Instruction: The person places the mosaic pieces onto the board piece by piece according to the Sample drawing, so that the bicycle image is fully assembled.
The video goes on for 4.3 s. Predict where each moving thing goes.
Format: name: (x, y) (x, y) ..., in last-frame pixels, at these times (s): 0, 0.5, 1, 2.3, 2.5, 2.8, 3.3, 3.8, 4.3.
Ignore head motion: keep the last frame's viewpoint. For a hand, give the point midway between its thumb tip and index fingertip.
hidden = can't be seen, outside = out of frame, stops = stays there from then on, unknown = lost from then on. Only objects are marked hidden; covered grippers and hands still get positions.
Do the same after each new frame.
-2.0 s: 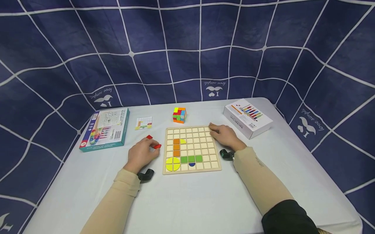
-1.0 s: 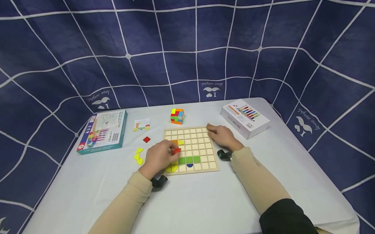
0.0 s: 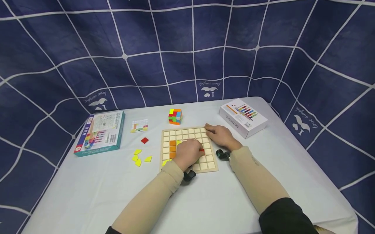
red square tile: (145, 140) (145, 140) hidden (153, 142) (155, 143) (156, 143) (184, 146) (206, 152) (210, 152)
left hand: (201, 155) (199, 150) (143, 136) (150, 146) (151, 146) (152, 146) (181, 148) (205, 153) (208, 153)

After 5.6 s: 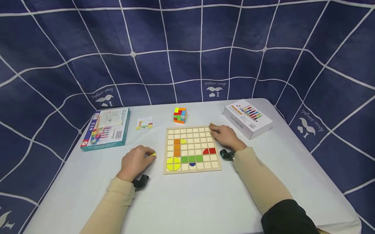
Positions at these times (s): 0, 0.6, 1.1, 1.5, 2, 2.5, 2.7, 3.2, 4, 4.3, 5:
yellow quarter-circle tile: (154, 154) (154, 156) (155, 157) (159, 153) (194, 159) (206, 157) stops
left hand: (151, 158) (152, 160) (153, 160) (158, 157) (193, 162) (206, 160) (207, 161) (205, 159) (141, 156) (141, 163) (146, 164)

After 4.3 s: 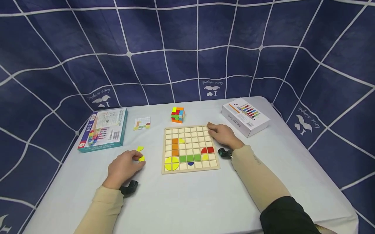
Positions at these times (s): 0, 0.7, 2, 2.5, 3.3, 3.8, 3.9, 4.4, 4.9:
yellow quarter-circle tile: (142, 159) (146, 160) (152, 164) (184, 158) (212, 156) stops
left hand: (139, 163) (144, 164) (149, 167) (181, 161) (211, 158) (211, 159) (211, 159) (199, 150) (129, 151)

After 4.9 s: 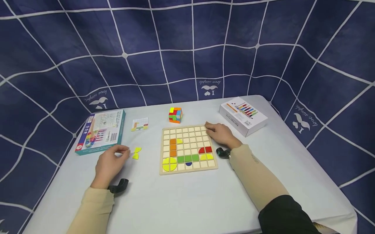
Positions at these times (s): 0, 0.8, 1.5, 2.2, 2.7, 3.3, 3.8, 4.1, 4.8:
yellow quarter-circle tile: (136, 156) (138, 157) (138, 158) (149, 158) (201, 163) (206, 164) stops
left hand: (126, 152) (134, 160) (137, 162) (148, 163) (202, 168) (205, 168) stops

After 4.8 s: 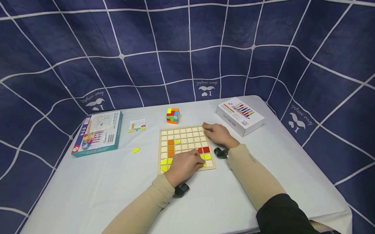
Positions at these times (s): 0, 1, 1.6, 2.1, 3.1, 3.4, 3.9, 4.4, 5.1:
yellow quarter-circle tile: (136, 150) (134, 149) (136, 148) (140, 149) (192, 162) (208, 164) stops
left hand: (202, 166) (131, 150) (134, 150) (136, 151) (190, 165) (207, 167) (209, 167) (209, 166) (186, 152)

